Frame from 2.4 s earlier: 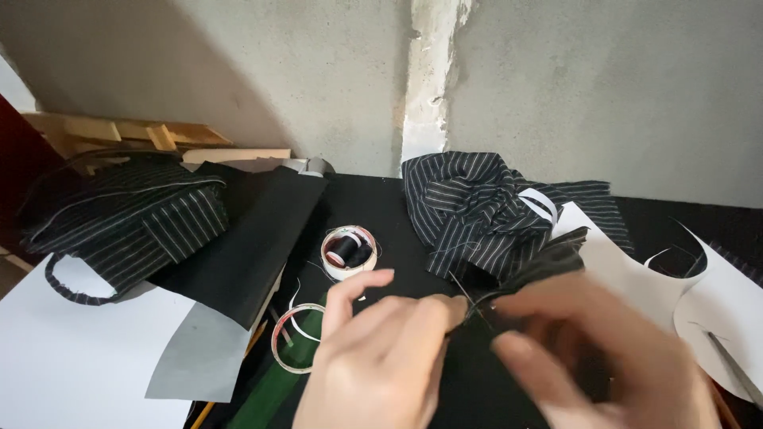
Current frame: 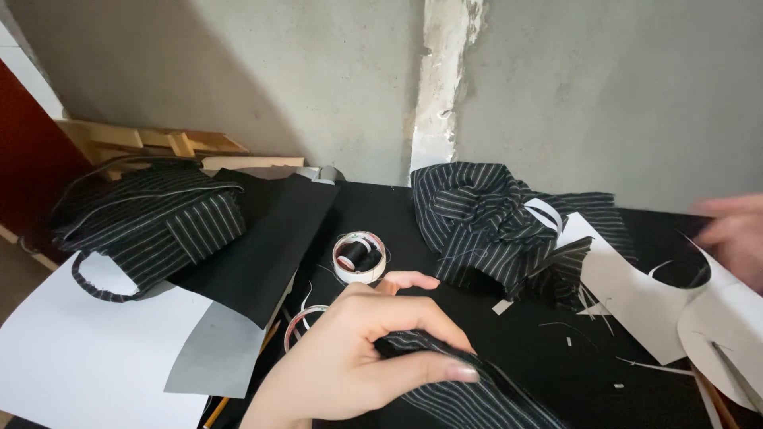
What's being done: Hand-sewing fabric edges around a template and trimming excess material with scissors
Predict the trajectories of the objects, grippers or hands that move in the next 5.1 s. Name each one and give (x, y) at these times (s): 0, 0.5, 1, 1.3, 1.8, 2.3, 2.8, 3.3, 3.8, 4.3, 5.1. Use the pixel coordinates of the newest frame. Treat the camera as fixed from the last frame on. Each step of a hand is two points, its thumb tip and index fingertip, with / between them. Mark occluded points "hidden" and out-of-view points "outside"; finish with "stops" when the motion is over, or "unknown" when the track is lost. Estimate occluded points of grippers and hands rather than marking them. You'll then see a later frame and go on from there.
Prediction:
pinstriped fabric piece with white template: (465, 393) (469, 397) (492, 403) (464, 402) (450, 387) (451, 380) (453, 386) (459, 388) (461, 392) (461, 395) (464, 376)
sewing needle with thread: hidden hidden hidden hidden (464, 301) (468, 297) (469, 309) (500, 341) (480, 359) (486, 362) (474, 337)
left hand: (469, 372)/(468, 362) (470, 385)/(443, 365) (500, 369)/(445, 298) (470, 350)/(486, 346) (456, 333)/(455, 351) (470, 334)/(451, 331) (461, 346)/(451, 345) (455, 343)/(446, 347) (462, 354)/(452, 355) (465, 356)/(449, 361) (457, 330)/(417, 382)
right hand: (743, 217)/(706, 211) (483, 341)/(465, 343) (513, 332)/(498, 332) (514, 306)/(513, 304) (491, 297)/(482, 299) (497, 294)/(486, 296) (488, 303)/(479, 306) (513, 340)/(522, 340) (502, 366)/(518, 403) (504, 364)/(528, 411) (491, 334)/(498, 346)

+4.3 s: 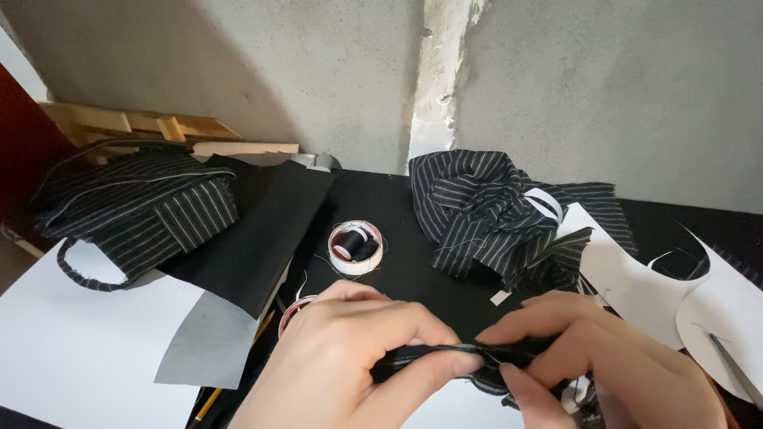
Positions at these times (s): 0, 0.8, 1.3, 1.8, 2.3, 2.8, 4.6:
pinstriped fabric piece with white template: (467, 393) (472, 376) (489, 327) (487, 338) (485, 334) (483, 370) hidden
sewing needle with thread: (492, 359) (480, 333) (483, 330) (484, 315) (478, 296) (503, 322) hidden
left hand: (473, 355)/(455, 359) (465, 328)/(422, 381) (446, 317)/(456, 371) (451, 307)/(460, 351) (418, 315)/(455, 342) (488, 328)/(454, 351) (401, 357)/(422, 312)
right hand: (511, 361)/(536, 409) (498, 330)/(505, 343) (512, 329)/(506, 378) (493, 344)/(498, 361) (488, 330)/(505, 383) (512, 304)/(499, 318) unknown

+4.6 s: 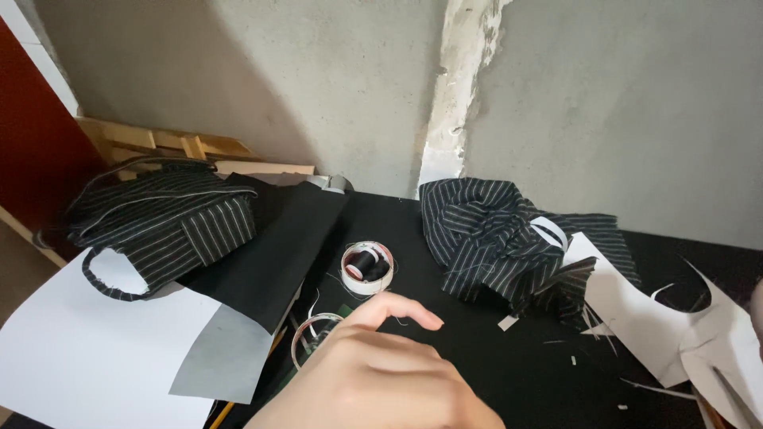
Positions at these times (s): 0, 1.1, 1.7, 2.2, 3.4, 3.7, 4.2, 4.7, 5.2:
pinstriped fabric piece with white template: hidden (481, 346) (487, 321) (480, 356) (481, 375) (483, 376) (486, 377) (488, 377) (485, 364)
sewing needle with thread: hidden hidden hidden (488, 315) (495, 329) (495, 334) (502, 347) (502, 329) (494, 313)
left hand: (421, 368)/(437, 327) (457, 310)/(490, 287) (439, 296)/(471, 249) (454, 314)/(492, 278) (483, 332)/(497, 314) (486, 335)/(491, 315) (487, 333)/(470, 331) (491, 336)/(475, 338) (474, 322)/(459, 339)

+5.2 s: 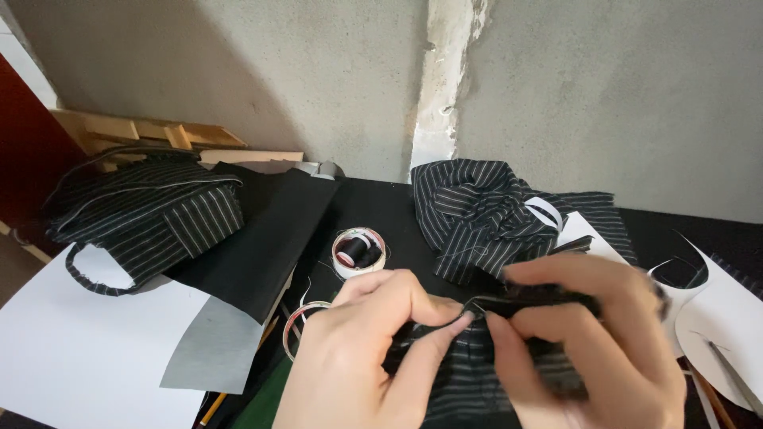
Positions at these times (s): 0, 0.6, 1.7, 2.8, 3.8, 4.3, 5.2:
pinstriped fabric piece with white template: (471, 363) (491, 320) (505, 336) (482, 360) (446, 410) (450, 398) (445, 381)
sewing needle with thread: (480, 309) (487, 315) (495, 314) hidden hidden (489, 344) (515, 330)
left hand: (459, 320)/(443, 338) (440, 325)/(473, 348) (450, 335)/(467, 341) (436, 309)/(427, 309) (459, 386)/(450, 352) (442, 333)/(460, 326) (441, 335)/(426, 334)
right hand: (495, 297)/(509, 340) (500, 324)/(511, 363) (534, 300)/(515, 289) (727, 203)/(725, 209) (505, 386)/(468, 377) (476, 344)/(475, 356) (494, 345)/(484, 333)

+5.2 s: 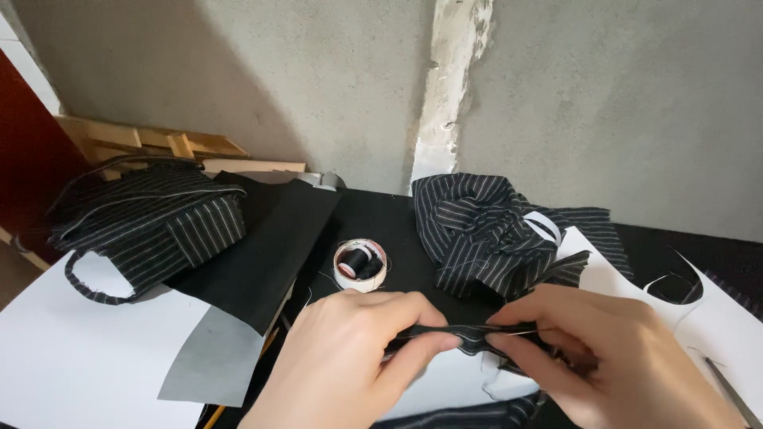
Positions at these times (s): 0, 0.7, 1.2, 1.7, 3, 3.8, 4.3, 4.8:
pinstriped fabric piece with white template: (453, 381) (452, 382) (447, 367) (431, 370) (450, 371) (470, 322) (491, 335) (475, 343)
sewing needle with thread: (520, 332) (504, 332) (491, 332) (502, 334) (479, 336) (473, 311) (477, 303) (472, 288)
left hand: (451, 336)/(435, 335) (461, 331)/(449, 317) (452, 326)/(424, 340) (431, 317)/(413, 329) (448, 321)/(437, 343) (432, 284)/(440, 326) (452, 293)/(457, 334) (450, 290)/(460, 323)
right hand: (500, 347)/(489, 336) (481, 337)/(476, 342) (473, 336)/(472, 333) (503, 336)/(503, 348) (491, 342)/(519, 382) (486, 319)/(496, 348) (488, 324)/(505, 361) (485, 315)/(503, 358)

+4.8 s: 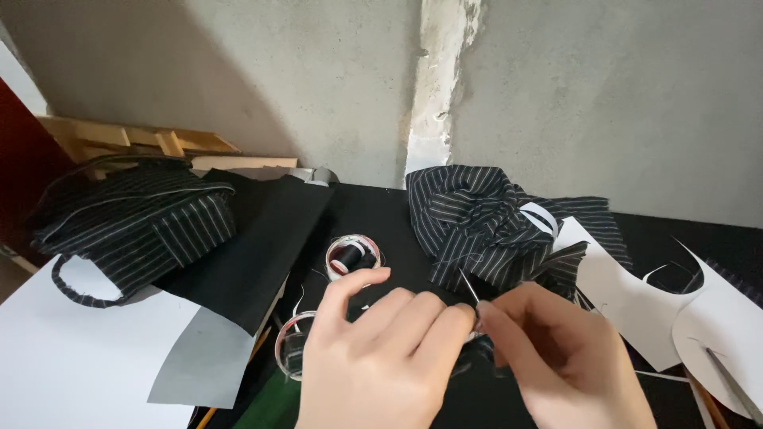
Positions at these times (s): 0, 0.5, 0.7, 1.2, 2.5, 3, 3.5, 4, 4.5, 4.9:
pinstriped fabric piece with white template: (470, 348) (463, 349) (459, 348) (449, 360) (450, 358) (441, 373) (440, 368) (444, 364) stops
sewing needle with thread: (470, 286) (488, 308) hidden hidden hidden hidden hidden hidden hidden hidden
left hand: (443, 293)/(455, 326) (463, 305)/(462, 328) (460, 304)/(454, 330) (444, 304)/(443, 311) (435, 306)/(436, 310) (438, 313)/(439, 320) (437, 310)/(438, 314) (431, 311)/(433, 316) (428, 308)/(430, 315) (422, 310)/(422, 312)
right hand: (483, 313)/(501, 357) (491, 306)/(481, 321) (523, 264)/(509, 277) (625, 220)/(625, 224) (589, 282)/(587, 296) (480, 338)/(464, 344) (510, 401)/(481, 387) (524, 425)/(487, 401) outside/(544, 409) (543, 378)/(561, 386)

